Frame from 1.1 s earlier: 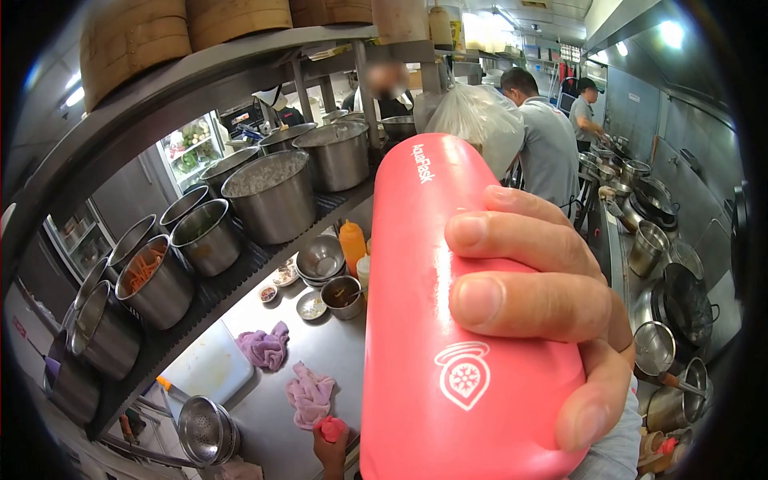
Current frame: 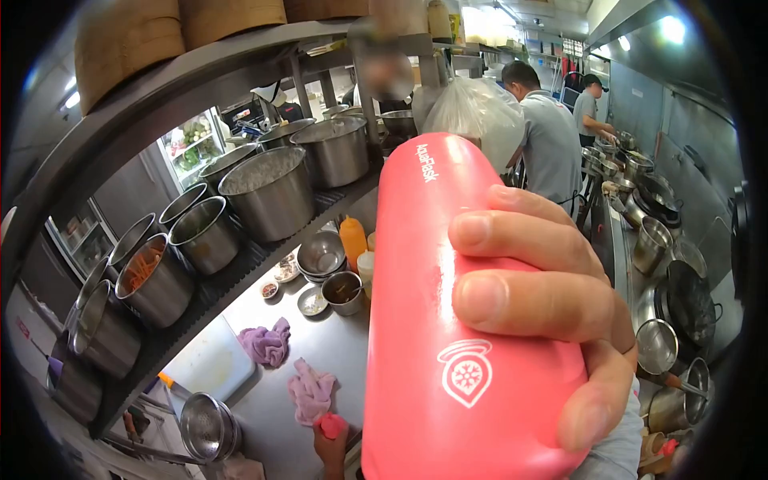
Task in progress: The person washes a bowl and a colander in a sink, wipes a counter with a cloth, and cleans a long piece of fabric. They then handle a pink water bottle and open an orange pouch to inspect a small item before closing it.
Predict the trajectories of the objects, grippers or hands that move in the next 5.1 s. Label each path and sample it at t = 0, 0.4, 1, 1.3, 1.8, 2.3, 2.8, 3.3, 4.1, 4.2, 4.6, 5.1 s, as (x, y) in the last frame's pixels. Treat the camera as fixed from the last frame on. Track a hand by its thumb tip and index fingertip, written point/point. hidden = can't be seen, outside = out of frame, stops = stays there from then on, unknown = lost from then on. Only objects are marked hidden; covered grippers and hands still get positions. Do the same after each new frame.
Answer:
pink water bottle: (463, 318) (482, 345) (445, 380) (429, 377) (421, 378) (397, 402) outside hidden hidden hidden hidden hidden
pink bottle lid: (332, 426) (326, 421) (422, 356) (408, 352) (404, 362) (373, 389) outside hidden hidden hidden hidden hidden
left hand: (346, 423)/(327, 417) (337, 421)/(319, 411) (443, 370)/(420, 342) (430, 364)/(399, 338) (368, 382)/(342, 362) (399, 407)/(367, 367) outside unknown
right hand: (437, 429)/(567, 451) (490, 371)/(501, 328) (438, 406)/(447, 350) (416, 398)/(432, 346) (416, 406)/(426, 349) (400, 430)/(388, 376) outside/(293, 469) outside unknown

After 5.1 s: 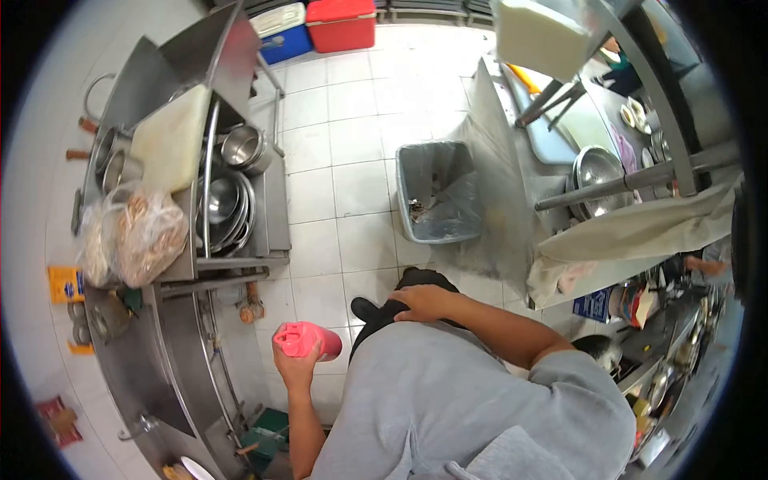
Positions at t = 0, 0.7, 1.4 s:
pink water bottle: (318, 343) (329, 266) (273, 73)
pink bottle lid: (295, 340) (301, 261) (265, 67)
left hand: (317, 340)/(286, 326) (325, 269)/(292, 249) (278, 73)/(265, 60)
right hand: (397, 319)/(392, 297) (419, 258)/(417, 251) (426, 178)/(432, 187)

